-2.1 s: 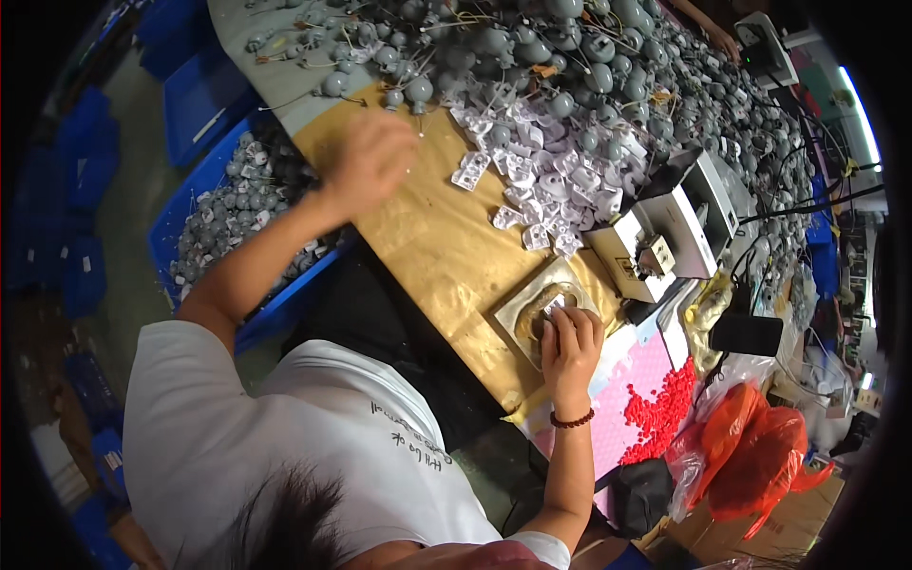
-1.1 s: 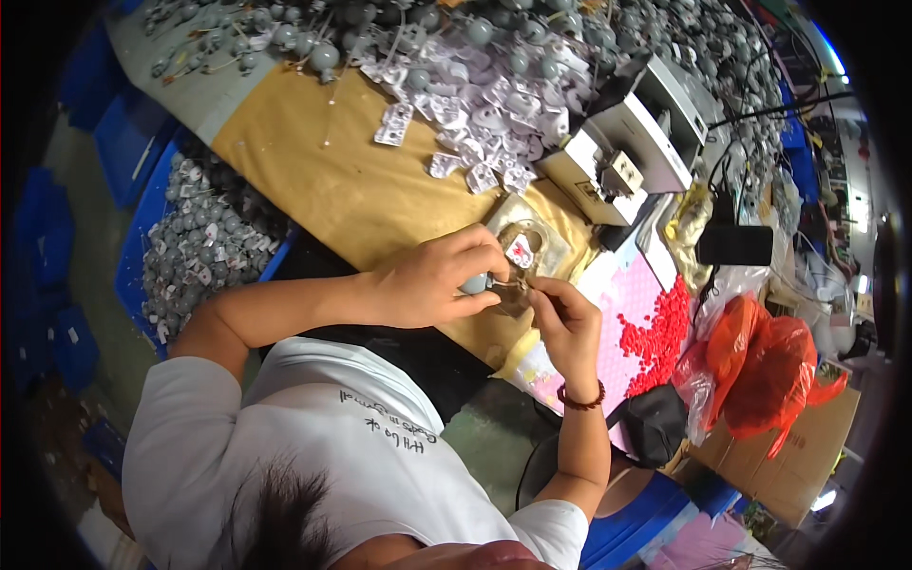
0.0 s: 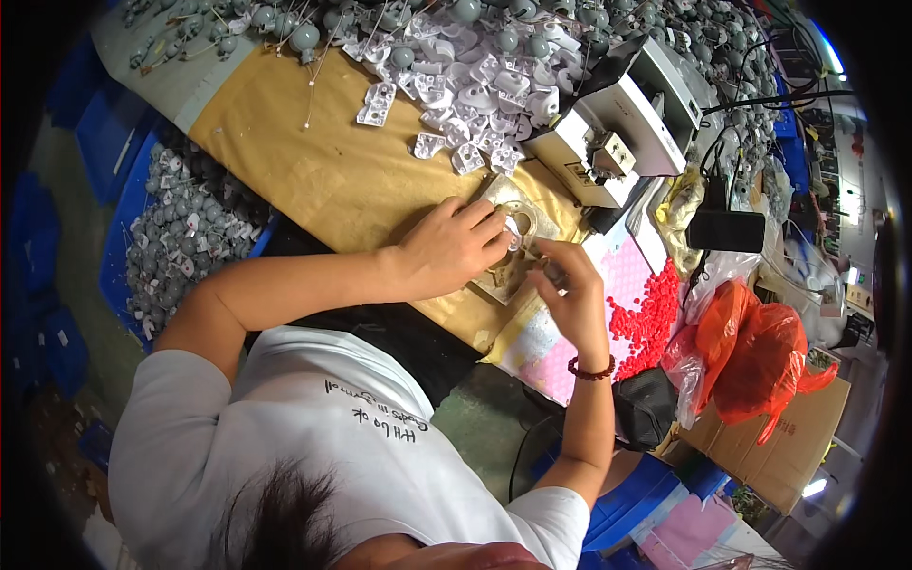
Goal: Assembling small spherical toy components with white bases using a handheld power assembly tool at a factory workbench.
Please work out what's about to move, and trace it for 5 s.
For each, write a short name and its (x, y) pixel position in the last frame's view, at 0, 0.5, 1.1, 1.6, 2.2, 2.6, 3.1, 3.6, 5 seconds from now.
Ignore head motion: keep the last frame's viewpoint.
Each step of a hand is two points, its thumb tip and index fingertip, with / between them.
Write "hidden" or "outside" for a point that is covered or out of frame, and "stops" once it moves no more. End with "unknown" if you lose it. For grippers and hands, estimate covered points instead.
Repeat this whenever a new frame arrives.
black electric screwdriver: (610, 214) (610, 214) (610, 214) (610, 214) (636, 193) (742, 239) (693, 156) (666, 227) (609, 215)
gray toy ball with strings: (553, 271) (563, 231) (534, 230) (527, 223) (526, 228) (520, 231) (520, 234) (517, 235) (523, 240)
left hand: (479, 256)/(503, 235) (480, 253)/(502, 238) (478, 253)/(494, 242) (493, 244)/(515, 222) (501, 241)/(518, 224) (498, 243)/(514, 223) (503, 239)/(519, 218) (497, 238)/(515, 221) (503, 249)/(520, 229)
right hand: (537, 276)/(537, 251) (562, 231)/(570, 215) (530, 238)/(538, 228) (507, 233)/(544, 214) (629, 178)/(651, 178) (721, 193)/(767, 198) (635, 137)/(678, 118) (573, 202)/(647, 168) (542, 224)/(542, 218)

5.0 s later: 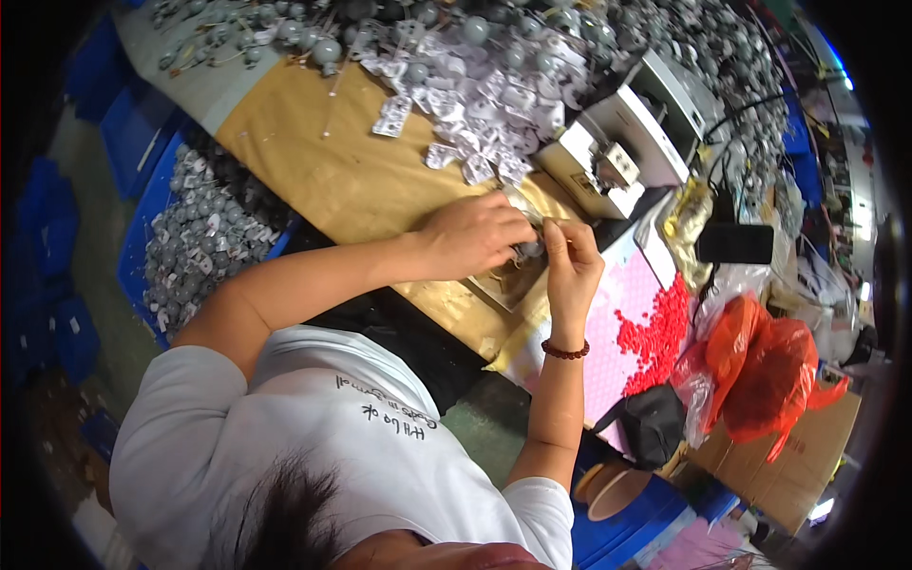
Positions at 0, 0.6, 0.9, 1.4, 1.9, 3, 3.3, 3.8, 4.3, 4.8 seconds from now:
gray toy ball with strings: (529, 247) (208, 184) hidden hidden hidden hidden hidden hidden hidden hidden
gray toy ball with strings: hidden hidden hidden hidden hidden hidden (306, 13) (423, 261) (462, 267) (477, 250)
white plastic toy base: (392, 117) (392, 117) (392, 117) (408, 106) (381, 148) (516, 246) stops
left hand: (509, 255)/(526, 237) (201, 202)/(203, 175) (257, 200)/(260, 180) (407, 134)/(424, 112) (379, 169)/(379, 151) (287, 71)/(286, 59) (298, 32)/(301, 26) (489, 213)/(505, 204) (486, 285)/(498, 256) (488, 263)/(502, 237)
right hand: (548, 232)/(549, 227) (628, 247)/(623, 238) (655, 298)/(664, 289) (654, 314)/(655, 308) (654, 311)/(658, 303) (522, 257)/(527, 238) (567, 259)/(586, 237) (530, 266)/(543, 236) (522, 276)/(521, 260) (521, 273)/(516, 245)

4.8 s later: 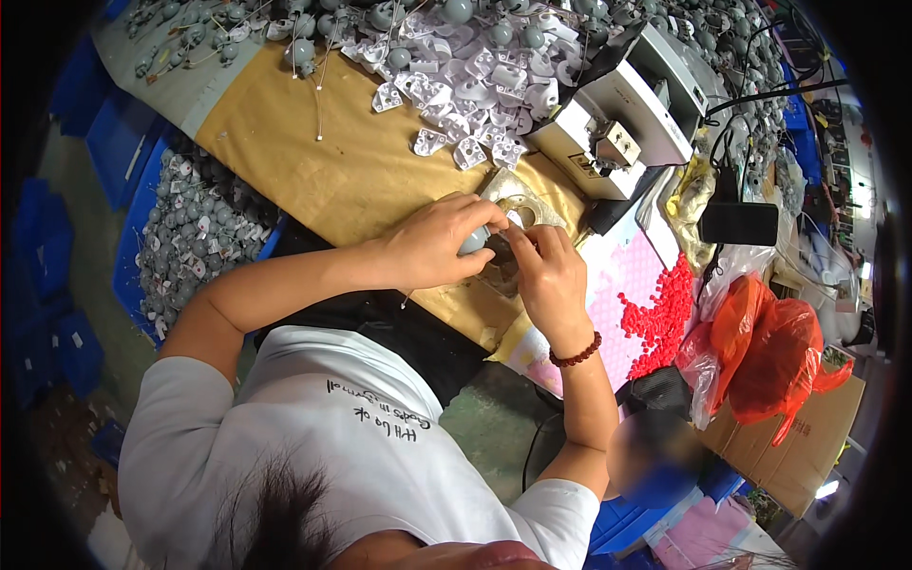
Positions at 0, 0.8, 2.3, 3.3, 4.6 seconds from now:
black electric screwdriver: (613, 211) (613, 211) (639, 186) (688, 195) (663, 251)
gray toy ball with strings: (473, 239) (576, 244) (530, 219) (519, 233) (518, 232)
left hand: (485, 253)/(499, 225) (484, 247)/(508, 231) (506, 237)/(522, 219) (504, 238)/(518, 218) (502, 235)/(521, 212)
right hand: (521, 262)/(514, 232) (569, 255)/(583, 236) (634, 178)/(651, 175) (621, 165)/(671, 135) (554, 216)/(621, 177)

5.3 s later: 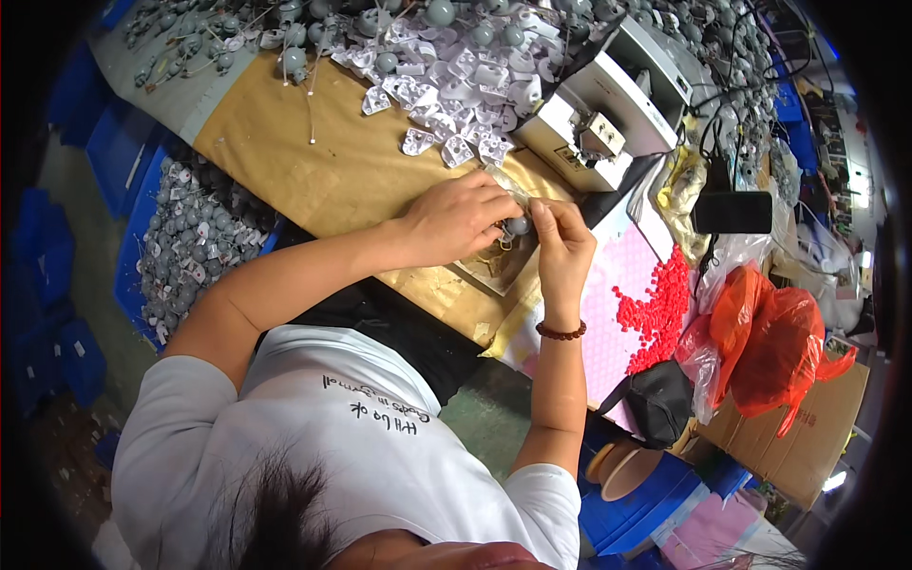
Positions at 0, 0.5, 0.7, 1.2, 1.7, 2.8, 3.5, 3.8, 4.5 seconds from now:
gray toy ball with strings: (517, 224) (296, 194) (160, 184) hidden hidden hidden hidden hidden hidden
gray toy ball with strings: hidden hidden hidden hidden hidden hidden (200, 51) (406, 240) (468, 257)
white plastic toy base: hidden hidden hidden hidden (361, 135) (502, 216) (502, 224) stops
left hand: (497, 235)/(514, 213) (285, 215)/(296, 180) (163, 191)/(165, 165) (243, 46)/(238, 37) (369, 163)/(358, 139) (464, 212)/(483, 164) (185, 46)/(194, 27) (439, 171)/(486, 122) (467, 280)/(489, 247)
right hand: (540, 207)/(538, 202) (568, 217)/(564, 208) (609, 233)/(607, 225) (645, 285)/(647, 276) (645, 301)/(646, 293) (507, 227)/(516, 223) (533, 238)/(542, 220) (533, 246)/(550, 209) (512, 247)/(505, 223)

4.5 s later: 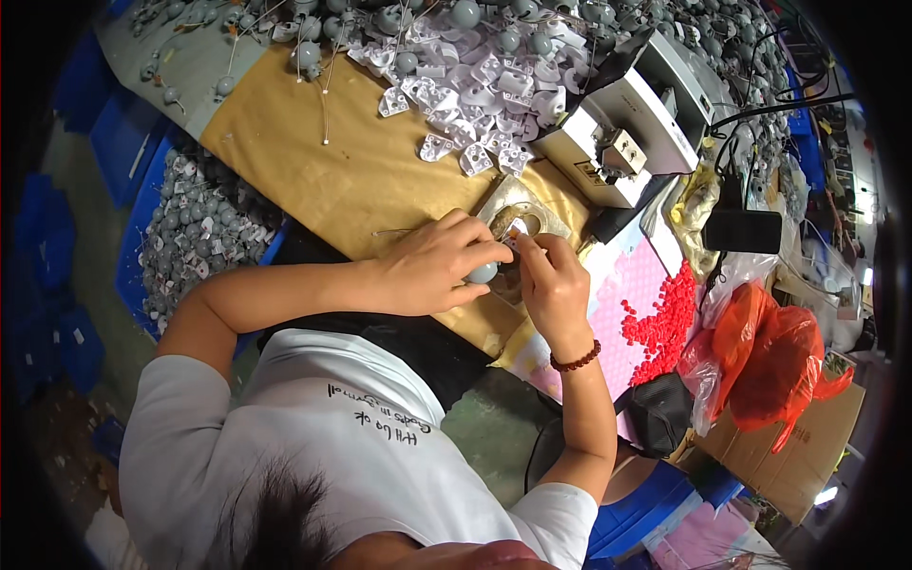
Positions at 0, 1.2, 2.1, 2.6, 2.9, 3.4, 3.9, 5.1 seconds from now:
black electric screwdriver: (616, 221) (616, 221) (616, 221) (762, 222) (722, 131) (679, 225) (679, 247) (666, 253)
gray toy ball with strings: (482, 269) (590, 238) (531, 227) (531, 224) (531, 229) (526, 236) stops
left hand: (480, 293)/(504, 261) (488, 255)/(509, 235) (505, 246)/(528, 225) stops
right hand: (526, 260)/(521, 237) (584, 246)/(605, 224) (638, 202)/(659, 200) (732, 178)/(778, 179) (670, 101)/(705, 91) (579, 201)/(661, 168) (565, 214)/(661, 174) (555, 221)/(658, 178)

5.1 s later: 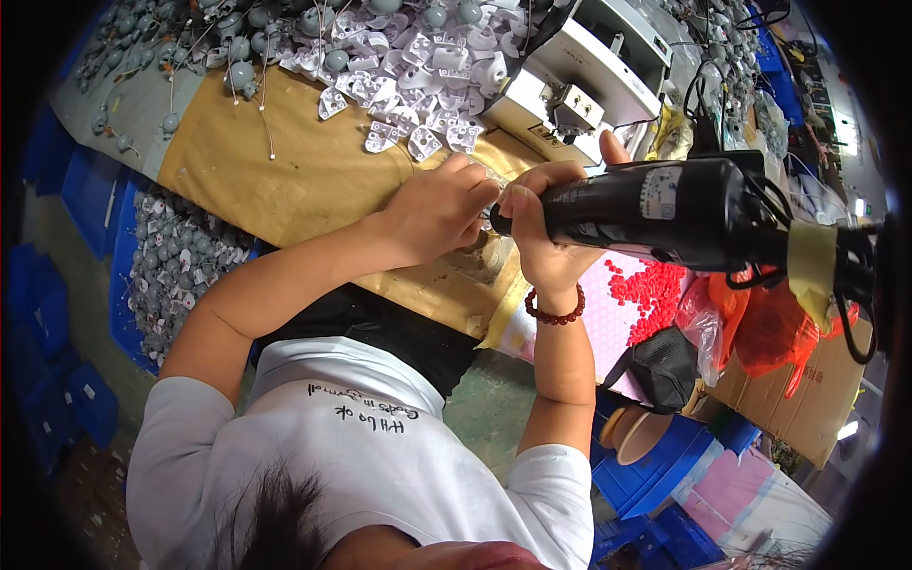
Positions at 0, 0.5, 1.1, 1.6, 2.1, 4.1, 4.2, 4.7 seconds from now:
black electric screwdriver: (634, 209) (629, 230) (589, 172) stops
gray toy ball with strings: (486, 214) (486, 213) (497, 214) (348, 241) hidden hidden hidden hidden
gray toy ball with strings: hidden hidden hidden hidden hidden (109, 134) (106, 134) (286, 268)
small red plastic insert: hidden hidden hidden hidden (616, 278) (483, 214) stops
left hand: (471, 220)/(484, 204) (471, 220)/(487, 200) (473, 228)/(491, 207) (326, 258)/(340, 233) (340, 167)/(353, 153) (114, 130)/(117, 115) (113, 141)/(115, 133) (315, 212)/(325, 228)
right hand: (510, 193)/(614, 129) (507, 205)/(595, 146) (530, 205)/(544, 187) (532, 216)/(534, 197) (615, 275)/(616, 265) (567, 224)/(571, 201) (567, 227)/(570, 206) (458, 255)/(463, 203)

